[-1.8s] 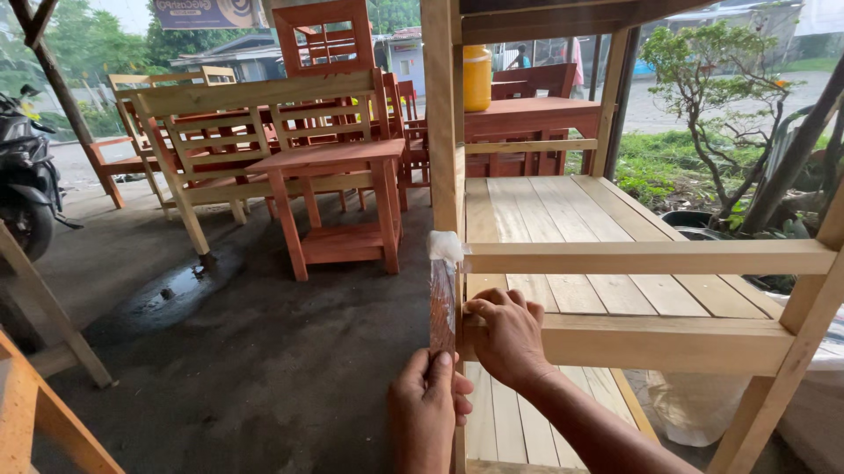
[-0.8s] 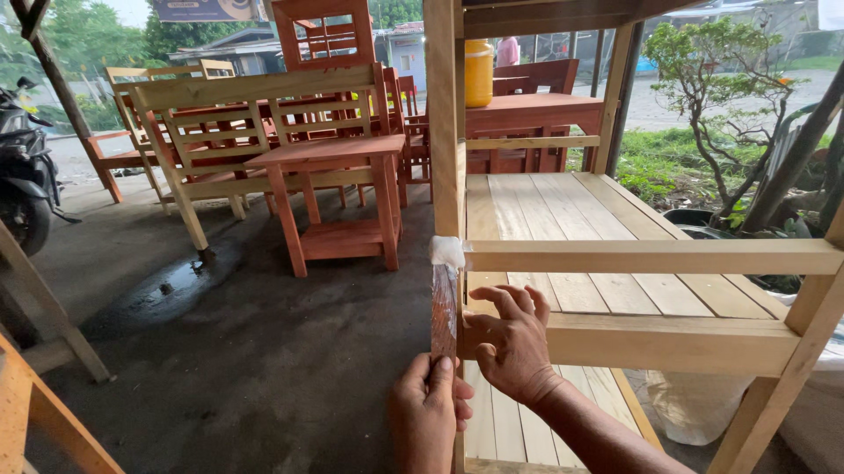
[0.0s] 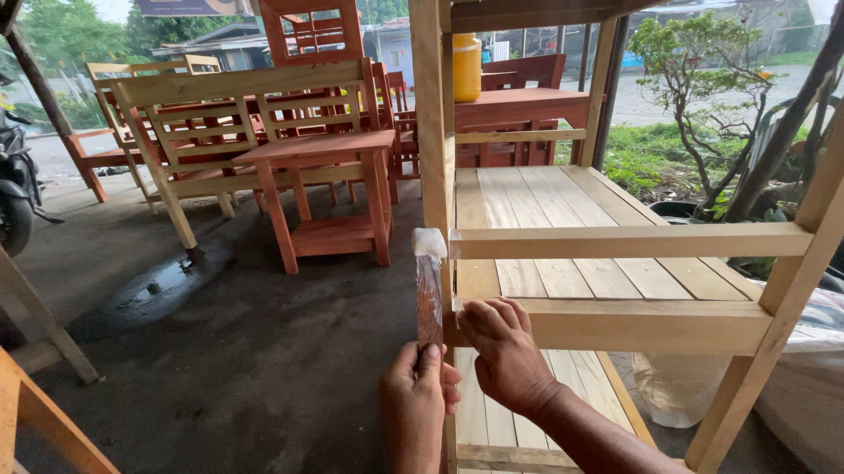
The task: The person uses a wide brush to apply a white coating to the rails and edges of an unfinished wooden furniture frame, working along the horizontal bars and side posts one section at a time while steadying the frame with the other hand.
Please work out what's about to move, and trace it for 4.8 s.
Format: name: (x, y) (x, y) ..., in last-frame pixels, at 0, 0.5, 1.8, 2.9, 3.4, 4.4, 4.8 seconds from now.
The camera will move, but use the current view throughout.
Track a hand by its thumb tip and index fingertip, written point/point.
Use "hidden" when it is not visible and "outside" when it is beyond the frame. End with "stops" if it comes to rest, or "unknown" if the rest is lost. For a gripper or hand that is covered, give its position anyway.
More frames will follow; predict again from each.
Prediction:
right hand: (488, 353)/(460, 316) (479, 338)/(459, 292) (485, 331)/(445, 311) (478, 342)/(447, 332) (483, 348)/(447, 335) (486, 358)/(448, 348) (483, 359)/(448, 347)

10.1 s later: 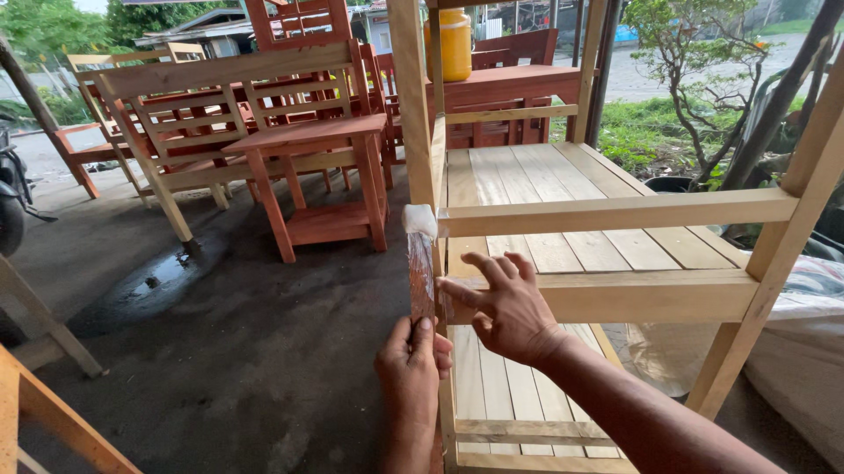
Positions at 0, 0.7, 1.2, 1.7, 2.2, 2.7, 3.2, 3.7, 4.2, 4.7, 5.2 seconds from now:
flat wooden stick with white paste on its tip: (422, 282) (422, 285) (425, 285) (429, 279) (443, 280) (445, 277) (448, 279) (454, 279) (465, 305) (466, 298) (464, 299)
left hand: (426, 321)/(441, 329) (425, 322)/(441, 329) (428, 319)/(443, 327) (431, 315)/(448, 322) (443, 315)/(458, 324) (444, 312)/(459, 320) (447, 312)/(462, 320) (451, 313)/(466, 323) (458, 337)/(471, 346) (459, 327)/(472, 336) (457, 330)/(470, 341)
right hand: (478, 313)/(443, 282) (466, 320)/(436, 291) (477, 323)/(441, 318) (496, 328)/(445, 304) (545, 308)/(512, 282) (520, 310)/(490, 274) (510, 301)/(477, 274) (522, 299)/(490, 255) (533, 293)/(497, 248) (554, 293)/(525, 268) (528, 293)/(498, 275)

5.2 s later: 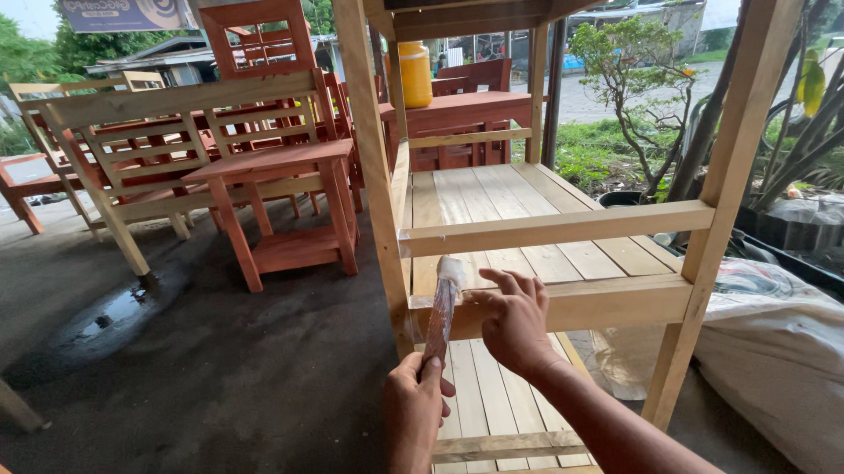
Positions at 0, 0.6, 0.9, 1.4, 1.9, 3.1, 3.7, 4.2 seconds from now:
flat wooden stick with white paste on its tip: (439, 325) (428, 327) (429, 324) (432, 323) (430, 322) (441, 326) (455, 321) (456, 321)
left hand: (434, 358)/(448, 368) (427, 356)/(440, 369) (426, 353)/(439, 364) (427, 352)/(443, 363) (428, 350)/(442, 361) (435, 356)/(448, 362) (451, 350)/(464, 359) (451, 353)/(467, 361)
right hand: (501, 315)/(471, 299) (492, 326)/(457, 296) (489, 327)/(457, 298) (522, 318)/(486, 289) (494, 321)/(462, 291) (503, 313)/(474, 290) (495, 301)/(478, 292) (494, 304)/(476, 290)

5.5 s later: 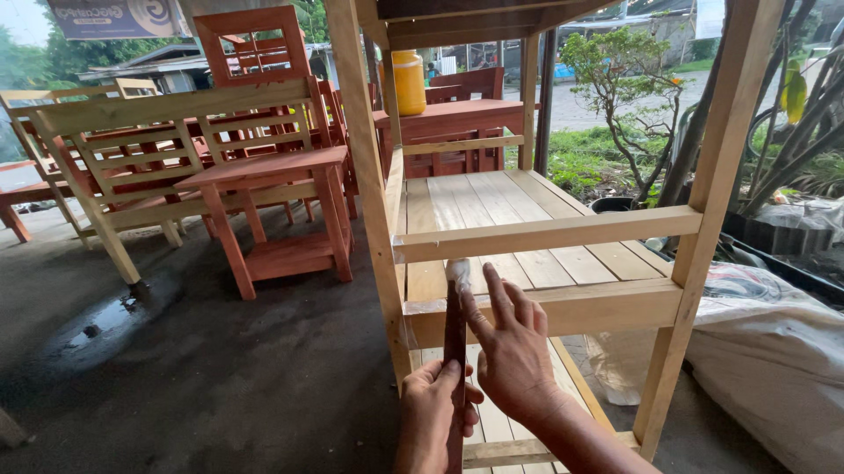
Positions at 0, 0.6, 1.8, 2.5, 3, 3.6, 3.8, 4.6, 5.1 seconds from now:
flat wooden stick with white paste on its tip: (455, 332) (453, 332) (457, 333) (459, 334) (479, 329) (504, 331) (507, 332) (519, 339) (523, 339)
left hand: (453, 359)/(471, 371) (450, 362)/(467, 372) (455, 362)/(471, 372) (456, 362)/(473, 374) (474, 356)/(490, 369) (496, 357)/(513, 371) (499, 360)/(514, 375) (507, 367)/(518, 386) (510, 366)/(522, 385)
right hand: (490, 352)/(461, 282) (542, 315)/(507, 283) (562, 320)/(534, 296) (546, 320)/(511, 300) (647, 308)/(631, 274) (653, 311)/(635, 277) (648, 308)/(631, 288) (625, 317)/(614, 296) (600, 325)/(562, 279)

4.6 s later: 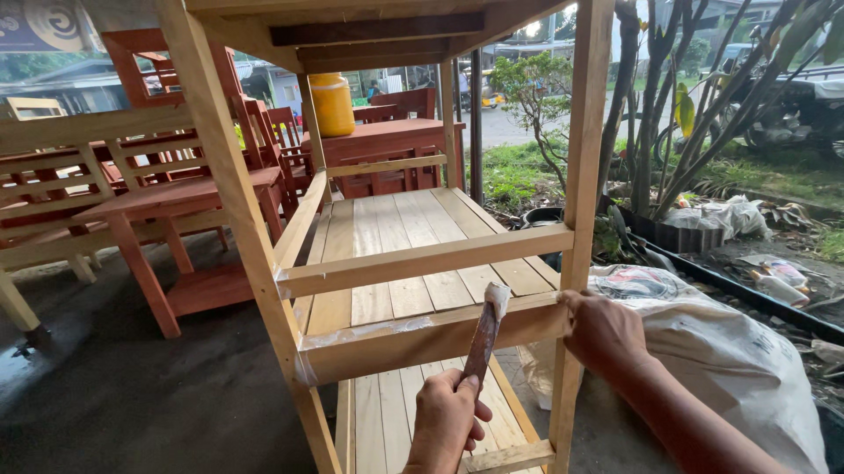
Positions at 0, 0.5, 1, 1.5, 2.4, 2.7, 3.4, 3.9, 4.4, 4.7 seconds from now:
right hand: (574, 318)/(563, 300) (553, 328)/(516, 287) (595, 319)/(566, 293) (599, 314)/(573, 292) (589, 323)/(578, 291) (591, 321)/(581, 294) (577, 331)/(573, 288) (582, 328)/(581, 285) (559, 330)/(558, 288) (548, 334)/(536, 293)

